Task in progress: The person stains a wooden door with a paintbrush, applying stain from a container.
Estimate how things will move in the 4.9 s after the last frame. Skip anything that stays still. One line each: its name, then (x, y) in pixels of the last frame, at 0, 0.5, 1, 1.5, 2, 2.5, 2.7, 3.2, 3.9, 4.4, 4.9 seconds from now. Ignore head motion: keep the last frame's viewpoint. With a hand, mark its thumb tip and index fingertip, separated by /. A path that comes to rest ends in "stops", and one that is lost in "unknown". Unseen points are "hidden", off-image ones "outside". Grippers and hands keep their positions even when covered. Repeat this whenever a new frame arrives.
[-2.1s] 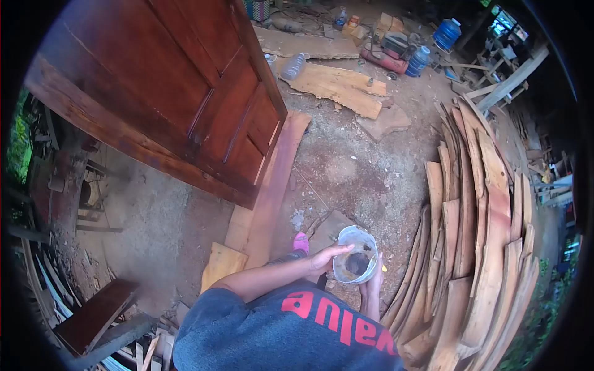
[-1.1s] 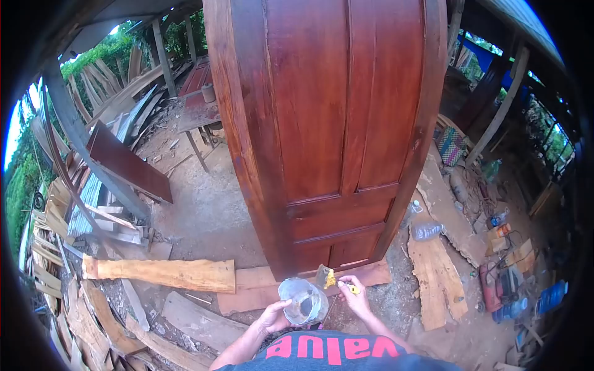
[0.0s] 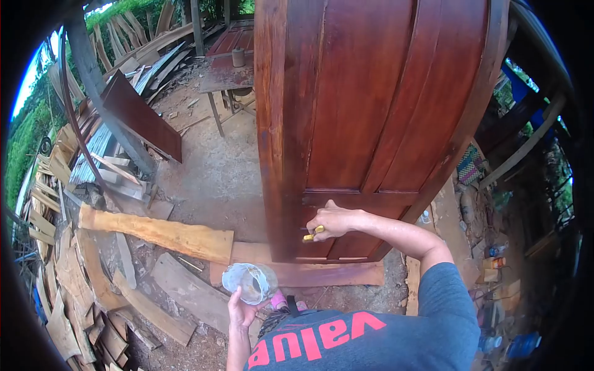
yellow-handled paintbrush: (313, 234) (349, 109) (401, 76) (364, 218) (383, 167) (470, 77) (445, 136) (471, 125) (467, 169) (482, 154) (482, 152)
clear plastic stain container: (250, 283) (250, 277) (250, 268) (250, 263) (278, 254) (300, 246) (307, 244) (325, 244) (336, 243) (348, 244) (355, 245)
left hand: (238, 288)/(250, 275) (237, 281)/(248, 269) (237, 270)/(248, 260) (237, 265)/(250, 257) (265, 257)/(275, 247) (290, 248)/(297, 239) (299, 245)/(304, 237) (318, 245)/(320, 238) (331, 244)/(331, 236) (344, 243)/(343, 238) (351, 244)/(348, 239)
right hand: (317, 240)/(316, 235) (351, 127)/(351, 121) (397, 101)/(401, 90) (368, 229)/(368, 221) (381, 189)/(380, 177) (463, 95)/(466, 83) (441, 152)/(442, 143) (469, 140)/(469, 129) (466, 177)/(465, 171) (478, 165)/(479, 159) (482, 162)/(480, 152)

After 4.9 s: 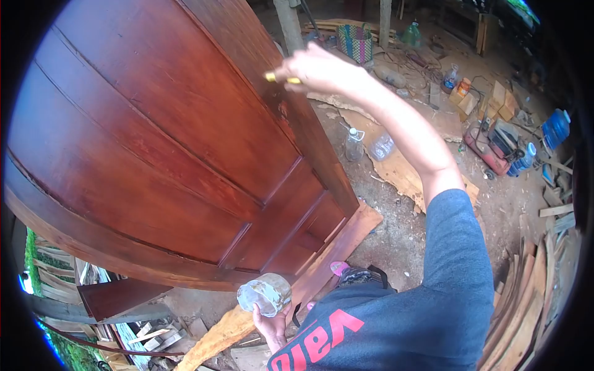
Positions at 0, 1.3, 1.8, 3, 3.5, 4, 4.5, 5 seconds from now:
yellow-handled paintbrush: (277, 78) (326, 134) (321, 134) (275, 237) (287, 241) (101, 108) (250, 253) (58, 168)
clear plastic stain container: (265, 294) (271, 283) (274, 280) (267, 297) (268, 301) (259, 312) (247, 318) (241, 325)
left hand: (252, 306)/(260, 290) (259, 290)/(268, 276) (262, 288)/(271, 274) (255, 305)/(265, 289) (257, 310)/(265, 293) (249, 322)/(257, 305) (238, 329)/(244, 312) (233, 336)/(238, 318)
right hand: (289, 88)/(274, 80) (335, 140)/(334, 135) (334, 132)/(331, 132) (289, 246)/(283, 241) (301, 246)/(294, 243) (83, 102)/(62, 100) (265, 254)/(258, 253) (77, 176)/(65, 177)

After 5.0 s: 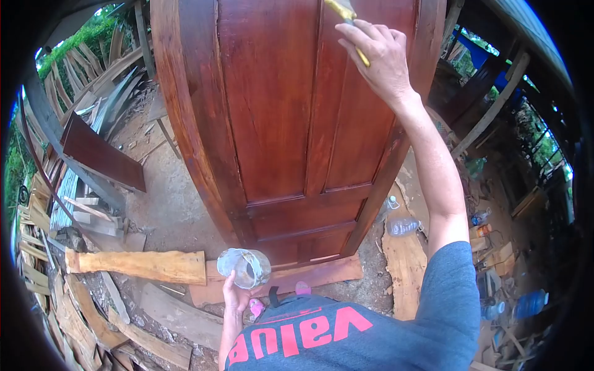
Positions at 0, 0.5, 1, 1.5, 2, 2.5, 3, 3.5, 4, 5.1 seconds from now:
yellow-handled paintbrush: (349, 19) (304, 163) (246, 128) (240, 94) (226, 229) (168, 55) (213, 240) (144, 92) (189, 176) (337, 216)
clear plastic stain container: (244, 268) (229, 270) (224, 270) (211, 276) (205, 277) (191, 278) (188, 283) (195, 277) (192, 291) (204, 286)
left hand: (232, 273)/(241, 261) (217, 274)/(226, 263) (212, 274)/(223, 263) (200, 281)/(211, 271) (193, 281)/(206, 271) (181, 283)/(193, 273) (178, 289)/(190, 279) (183, 282)/(196, 272) (183, 294)/(195, 287) (191, 286)/(202, 279)
right hand: (349, 41)/(345, 28) (316, 178)/(310, 171) (262, 153)/(248, 147) (251, 115)/(242, 103) (233, 242)/(228, 238) (148, 39)/(139, 26) (218, 247)/(215, 242) (149, 114)/(142, 103) (197, 190)/(193, 181) (331, 223)/(333, 219)

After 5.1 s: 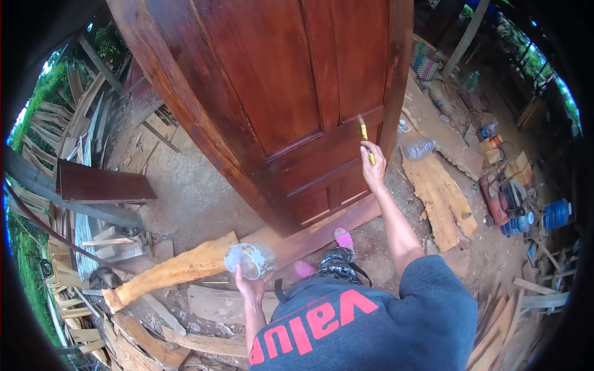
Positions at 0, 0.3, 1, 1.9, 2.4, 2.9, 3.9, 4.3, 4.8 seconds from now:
yellow-handled paintbrush: (366, 139) (284, 191) (368, 138) (363, 60) (296, 33) (308, 16) hidden hidden (306, 172)
clear plastic stain container: (250, 261) (258, 257) (280, 244) (325, 203) (307, 227) (297, 229) (277, 233) stops
left hand: (237, 266)/(245, 255) (251, 265)/(255, 254) (272, 246)/(276, 239) (325, 205)/(310, 203) (288, 232)/(299, 221) unknown
right hand: (363, 148)/(363, 143) (289, 204)/(288, 200) (370, 144)/(369, 143) (372, 69)/(368, 66) (309, 33)/(298, 27) unknown

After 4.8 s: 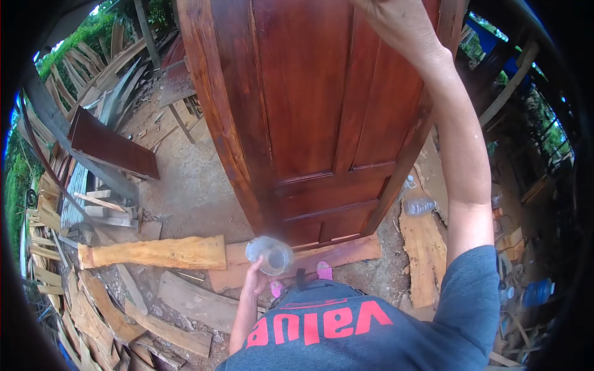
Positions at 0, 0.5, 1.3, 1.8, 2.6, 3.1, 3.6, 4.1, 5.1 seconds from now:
yellow-handled paintbrush: (311, 221) (276, 232) (416, 38) (386, 74) (405, 158) (377, 178) (425, 45) (394, 180) (400, 207)
clear plastic stain container: (269, 255) (265, 258) (282, 255) (278, 250) (282, 247) (287, 242) (278, 247) (277, 248) (281, 240)
left hand: (262, 257)/(269, 249) (262, 259)/(252, 257) (281, 260)/(275, 253) (278, 253)/(274, 246) (282, 247)/(278, 244) (286, 242)/(285, 240) (276, 248)/(276, 245) (274, 248)/(276, 245) (279, 240)/(279, 238)
right hand: outside (277, 232)/(281, 228) (401, 35)/(402, 27) (390, 92)/(388, 84) (402, 166)/(402, 163) (379, 186)/(379, 183) (443, 58)/(440, 55) (404, 176)/(401, 178) (411, 195)/(407, 198)

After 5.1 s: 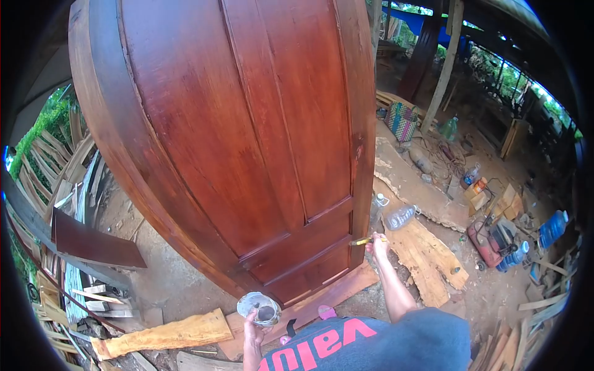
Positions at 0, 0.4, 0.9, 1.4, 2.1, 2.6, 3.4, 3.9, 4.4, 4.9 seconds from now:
yellow-handled paintbrush: (367, 241) (383, 22) (381, 220) (320, 244) (312, 259) (336, 230) (252, 297) (144, 222) (252, 321) (59, 193)
clear plastic stain container: (259, 310) (270, 308) (267, 312) (284, 304) (277, 306) (268, 318) (237, 346) (224, 346) (219, 355) (222, 354)
left hand: (255, 311)/(258, 307) (266, 310)/(268, 303) (264, 312)/(265, 309) (282, 305)/(281, 300) (277, 308)/(275, 303) (265, 319)/(264, 315) (231, 349)/(237, 343) (219, 349)/(226, 343) (214, 358)/(221, 351) (216, 358)/(223, 350)
right hand: (375, 225)/(372, 229) (399, 33)/(393, 31) (391, 214)/(385, 218) (329, 255)/(328, 252) (321, 268)/(321, 265) (337, 244)/(337, 241) (264, 303)/(263, 300) (153, 242)/(150, 235) (256, 325)/(255, 324) (58, 197)/(52, 191)

